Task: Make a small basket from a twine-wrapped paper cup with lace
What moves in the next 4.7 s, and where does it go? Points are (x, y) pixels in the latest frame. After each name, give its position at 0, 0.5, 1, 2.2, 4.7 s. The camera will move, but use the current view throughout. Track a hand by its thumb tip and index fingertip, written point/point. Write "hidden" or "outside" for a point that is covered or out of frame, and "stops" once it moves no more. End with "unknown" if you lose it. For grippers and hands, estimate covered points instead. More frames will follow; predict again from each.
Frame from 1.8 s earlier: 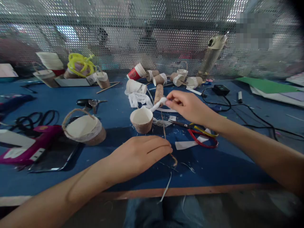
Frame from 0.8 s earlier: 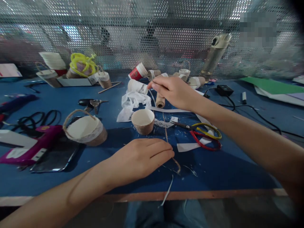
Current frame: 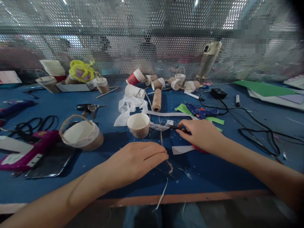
twine-wrapped paper cup: (139, 126) (139, 126) (139, 126) (140, 126) (160, 141)
short white lace strip: (159, 127) (159, 127) (159, 127) (181, 124) (175, 165)
red and yellow handled scissors: (185, 130) (203, 135) hidden (199, 135) (199, 135)
left hand: (160, 160)/(168, 157) (160, 159)/(169, 157) (160, 160)/(169, 157) (145, 135)/(157, 128) (163, 161)/(167, 158)
right hand: (179, 130)/(181, 129) (189, 125)/(193, 125) (177, 128)/(175, 123) (190, 116)/(191, 116) (185, 172)/(176, 170)

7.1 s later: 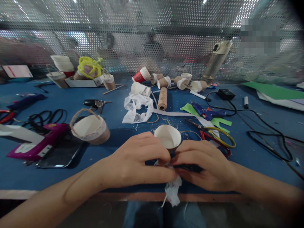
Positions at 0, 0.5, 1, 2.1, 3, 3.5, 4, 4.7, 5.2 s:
twine-wrapped paper cup: (168, 139) (168, 139) (168, 139) (168, 139) (168, 139) (167, 141) (168, 143) (171, 164) (169, 157)
short white lace strip: (172, 186) (173, 191) (185, 190) (179, 162) (168, 153) (168, 152) (168, 151) (175, 154) (178, 151)
left hand: (175, 173)/(170, 173) (177, 182)/(171, 173) (177, 198)/(182, 176) (164, 182)/(164, 174) (154, 156)/(164, 149) (154, 152)/(163, 147) (155, 150)/(162, 147) (158, 156)/(163, 150) (158, 151)/(159, 150)
right hand: (180, 168)/(176, 164) (180, 173)/(180, 177) (191, 171)/(189, 177) (185, 177)/(194, 164) (180, 154)/(178, 147) (179, 149)/(173, 145) (179, 153)/(177, 152) (187, 154)/(186, 153) (190, 149)/(185, 142)

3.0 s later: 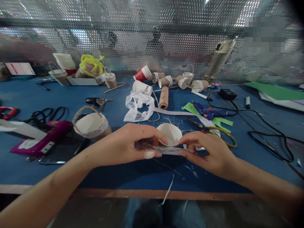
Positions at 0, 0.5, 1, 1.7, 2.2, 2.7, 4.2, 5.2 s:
twine-wrapped paper cup: (169, 138) (169, 138) (170, 140) (173, 160) (171, 154) (172, 156) (178, 159) (182, 167)
short white lace strip: (169, 151) (169, 150) (169, 149) (176, 152) (179, 149) (180, 149) (178, 149) (182, 154)
left hand: (156, 153)/(166, 147) (155, 149)/(164, 145) (157, 148)/(163, 144) (160, 153)/(164, 147) (160, 149)/(161, 147) (160, 150)/(161, 149) (166, 154)/(169, 148) (166, 154)/(179, 149)
right hand: (181, 152)/(179, 145) (180, 147)/(174, 143) (180, 151)/(178, 150) (189, 152)/(187, 151) (191, 147)/(186, 140) (195, 144)/(193, 141) (187, 144)/(192, 149) (199, 151)/(198, 153)

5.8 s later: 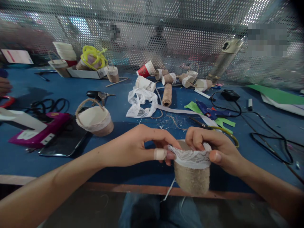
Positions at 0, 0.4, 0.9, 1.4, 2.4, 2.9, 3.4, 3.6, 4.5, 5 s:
twine-wrapped paper cup: (192, 168) (189, 154) (188, 145) (191, 144) (200, 142) (205, 141) (203, 140) (201, 141) (193, 145) (189, 147)
short white lace strip: (191, 158) (189, 152) (187, 149) (184, 148) (190, 148) (179, 140) (180, 141) (180, 145) (188, 151) (185, 156)
left hand: (174, 159)/(181, 155) (175, 156)/(175, 155) (175, 153)/(176, 151) (180, 152)/(178, 151) (174, 142)/(177, 134) (172, 145)/(173, 138) (167, 147)/(183, 151) (163, 143)/(183, 154) (174, 156)/(180, 160) (179, 156)/(174, 156)
right hand: (211, 159)/(206, 156) (199, 169)/(185, 137) (186, 152)/(185, 120) (185, 146)/(189, 116) (198, 153)/(187, 116) (214, 144)/(184, 116) (214, 138)/(183, 119) (212, 139)/(183, 122) (196, 152)/(177, 125) (184, 158)/(175, 126)

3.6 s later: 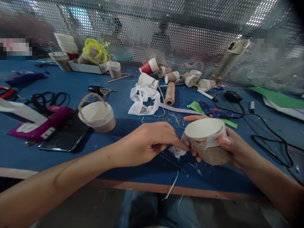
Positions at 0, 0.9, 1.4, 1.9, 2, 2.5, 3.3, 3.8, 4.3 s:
twine-wrapped paper cup: (207, 141) (198, 144) (194, 146) (193, 146) (193, 146) (190, 149) (182, 151) (181, 140) (181, 135)
short white lace strip: (185, 144) (194, 150) (190, 155) (195, 153) (195, 153) (187, 150) (184, 141) (184, 135) (184, 130)
left hand: (168, 142)/(188, 153) (180, 155)/(186, 160) (184, 155)/(179, 155) (181, 156)/(185, 158) (184, 158)/(186, 163) (187, 156)/(185, 154) (184, 145)/(180, 141) (186, 136)/(181, 135) (187, 131)/(183, 126)
right hand: (220, 139)/(188, 121) (203, 152)/(182, 124) (189, 157)/(180, 124) (187, 160)/(180, 129) (186, 160)/(180, 129) (188, 149)/(179, 125) (189, 143)/(193, 143) (190, 135)/(191, 133) (192, 131)/(194, 129)

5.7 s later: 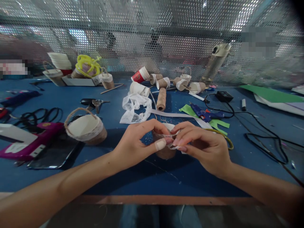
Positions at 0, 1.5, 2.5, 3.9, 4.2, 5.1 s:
twine-wrapped paper cup: (166, 142) (167, 154) stops
short white lace strip: (171, 142) (170, 150) (170, 147) (170, 147) (171, 150) (171, 151)
left hand: (170, 141)/(168, 140) (174, 149)/(173, 150) (173, 144)/(170, 145) (169, 151)/(169, 146) (170, 151)/(169, 150) (166, 151)/(168, 152)
right hand: (178, 149)/(179, 149) (174, 148)/(177, 148) (173, 151)/(176, 139) (174, 156)/(178, 144) (174, 158)/(177, 147) (211, 120)/(204, 111)

